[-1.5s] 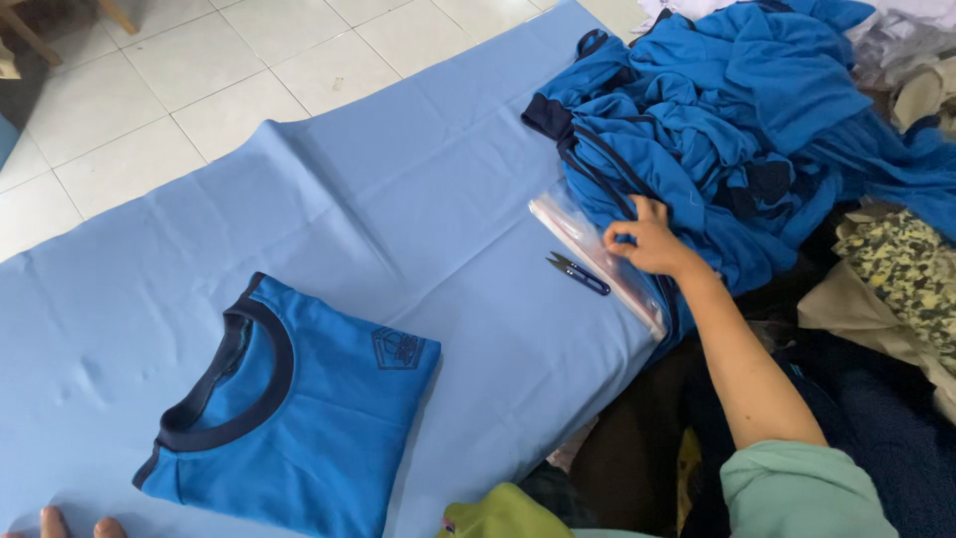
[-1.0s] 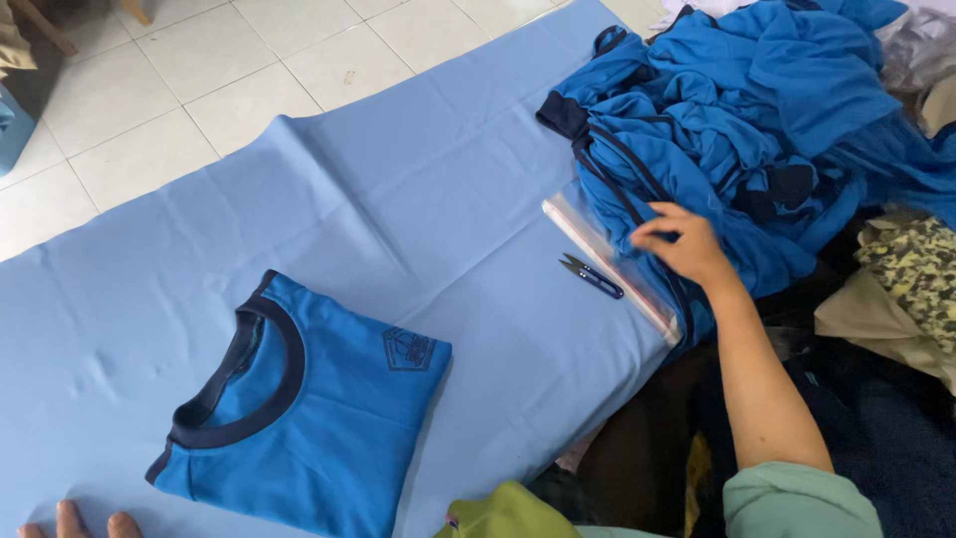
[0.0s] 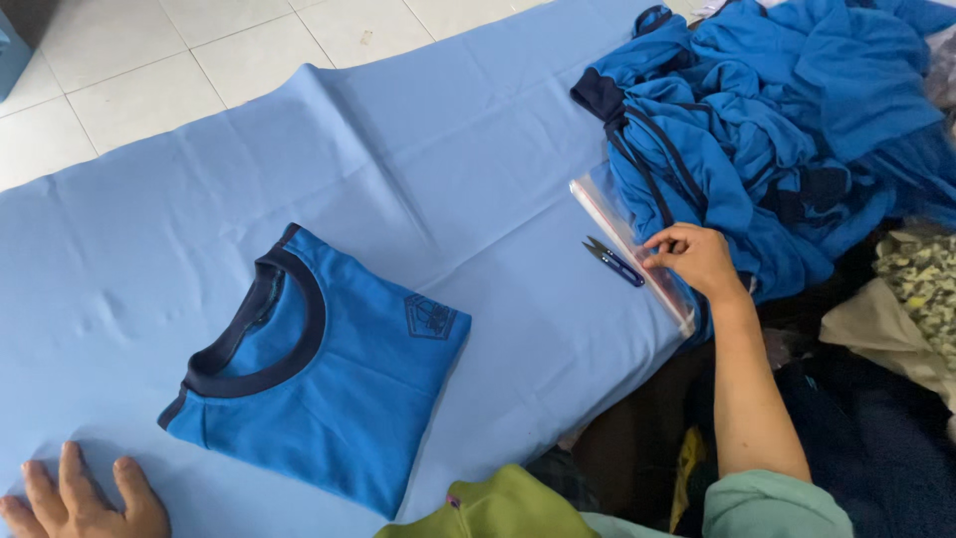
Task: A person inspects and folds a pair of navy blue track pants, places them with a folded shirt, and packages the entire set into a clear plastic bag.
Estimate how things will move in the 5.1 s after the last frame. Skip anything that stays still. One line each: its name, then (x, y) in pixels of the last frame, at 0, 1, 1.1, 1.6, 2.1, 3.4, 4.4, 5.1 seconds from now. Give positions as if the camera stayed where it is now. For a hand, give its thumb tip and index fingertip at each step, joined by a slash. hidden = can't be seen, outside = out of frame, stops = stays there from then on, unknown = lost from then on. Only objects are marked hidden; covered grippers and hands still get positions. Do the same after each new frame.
folded blue shirt and navy pants set: (323, 371) (323, 371) (323, 371) (323, 371) (323, 371) (321, 381) (422, 331) (413, 327)
clear plastic bag: (642, 247) (673, 222) (694, 216) (739, 169) (308, 464) outside outside outside
left hand: (122, 469)/(64, 459) (118, 472)/(62, 462) (118, 472)/(63, 462) (119, 476)/(64, 466) outside/(153, 492) outside (400, 364)/(356, 384) (416, 358)/(349, 366)
right hand: (649, 273)/(655, 258) (759, 179)/(754, 174) (774, 163)/(773, 153) (852, 125)/(866, 105) outside (307, 369)/(346, 337) (406, 328)/(447, 287) (414, 439)/(413, 303)

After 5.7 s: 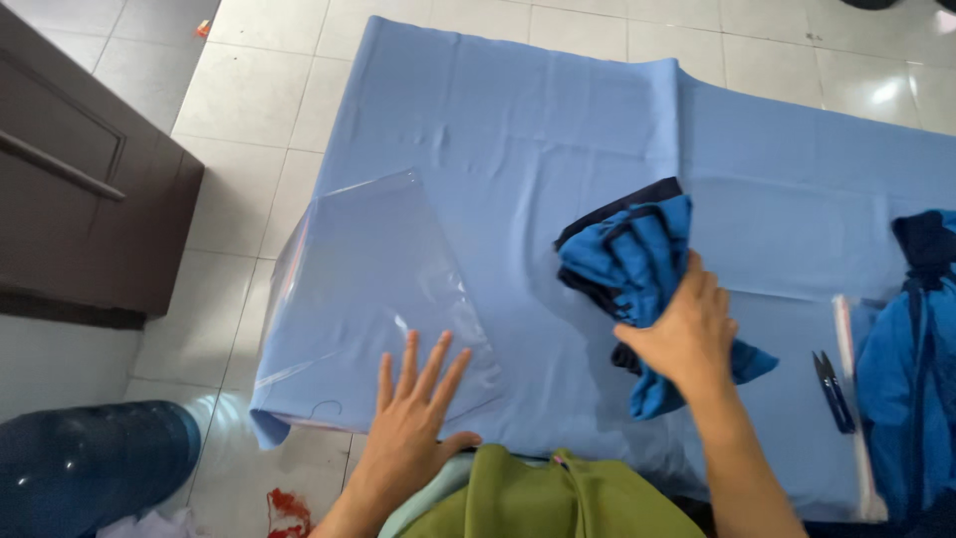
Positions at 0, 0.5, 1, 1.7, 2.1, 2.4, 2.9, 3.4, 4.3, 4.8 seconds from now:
folded blue shirt and navy pants set: (650, 291) (747, 337) (744, 423) (674, 416) (641, 402) (659, 396) (637, 386) (638, 384) (683, 323) (726, 357)
clear plastic bag: (376, 306) (452, 269) (509, 255) (516, 258) (508, 260) (499, 278) (506, 266) (512, 263) (674, 215) (774, 266)
left hand: (488, 449)/(476, 362) (524, 377)/(520, 325) (506, 360)/(534, 356) (551, 329)/(558, 334) (545, 301)/(560, 301) (563, 312)/(575, 309) (566, 355)/(581, 318) (603, 356)/(628, 335) (699, 477)/(740, 465) (705, 474)/(674, 319)
right hand: (618, 336)/(691, 262) (764, 348)/(755, 321) (735, 451)/(748, 391) (684, 485)/(673, 396) (636, 451)/(633, 383) (658, 435)/(644, 381) (610, 442)/(628, 366) (609, 459)/(650, 366) (636, 399)/(699, 348) (670, 412)/(714, 374)

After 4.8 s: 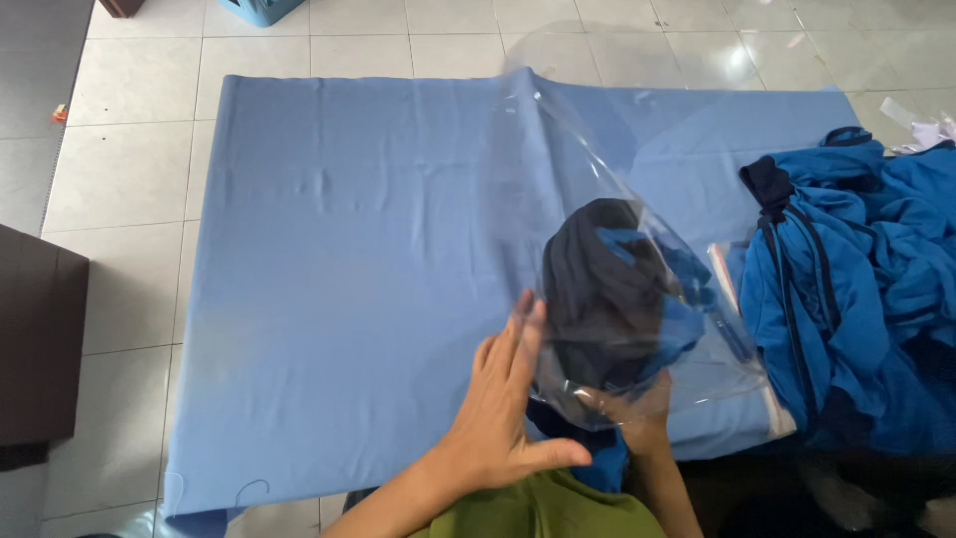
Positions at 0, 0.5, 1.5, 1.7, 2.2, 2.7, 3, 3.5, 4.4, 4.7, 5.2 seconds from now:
folded blue shirt and navy pants set: (612, 329) (617, 342) (613, 353) (620, 357) (633, 347) (663, 348) (671, 343) (572, 332) (537, 360) stops
clear plastic bag: (620, 239) (664, 217) (671, 258) (683, 269) (705, 258) (764, 294) (716, 312) (586, 345) (537, 351) (539, 356) (531, 357)
left hand: (587, 449)/(535, 313) (585, 415)/(554, 337) (591, 426)/(573, 398) (582, 430)/(566, 391) (642, 441)/(680, 422) (581, 430)/(613, 409) (533, 439)/(595, 437) (460, 391)/(484, 365) (481, 395)/(494, 370) (481, 395)/(479, 375) (471, 394)/(488, 376)
right hand: (588, 391)/(617, 344) (612, 394)/(624, 358) (611, 399)/(622, 392) (629, 403)/(611, 387) (583, 411)/(634, 347) (659, 411)/(640, 377) (639, 390)/(587, 406) (562, 378)/(598, 338) (597, 350)/(587, 323) (548, 325)/(552, 276) (471, 377)/(456, 326)

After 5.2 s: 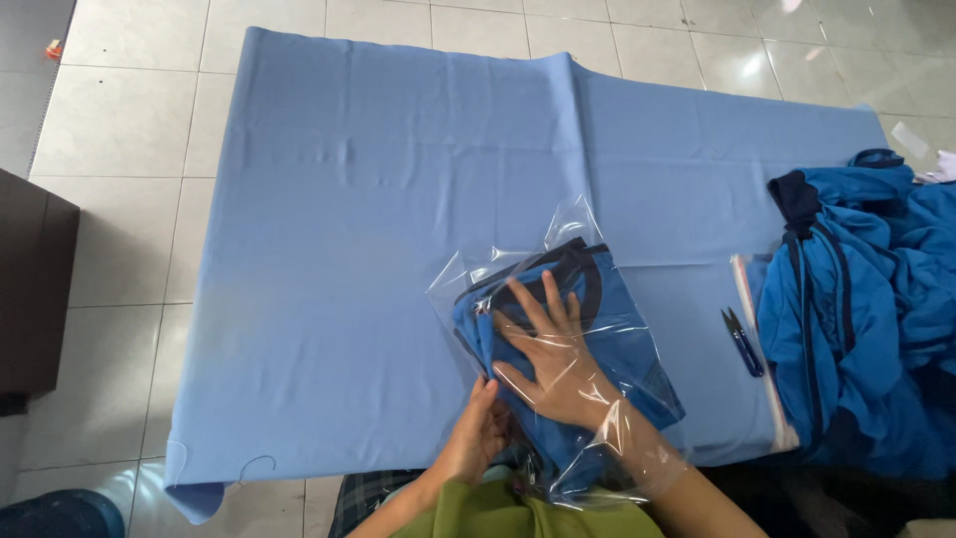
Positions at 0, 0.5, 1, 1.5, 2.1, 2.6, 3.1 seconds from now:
folded blue shirt and navy pants set: (565, 356) (560, 356) (554, 359) (557, 359) (554, 327) (555, 319) (558, 309)
clear plastic bag: (560, 356) (556, 353) (547, 356) (550, 354) (557, 323) (552, 322) (554, 316)
left hand: (496, 388)/(510, 370) (497, 389)/(504, 373) (502, 388)/(493, 364) (486, 379)/(471, 375) (479, 341)/(460, 319) (531, 397)/(473, 347) (546, 398)/(473, 342)
right hand: (498, 371)/(488, 317) (486, 364)/(455, 326) (541, 347)/(554, 285) (502, 445)/(470, 401) (537, 449)/(541, 368) (579, 390)/(525, 358) (533, 377)/(517, 329)

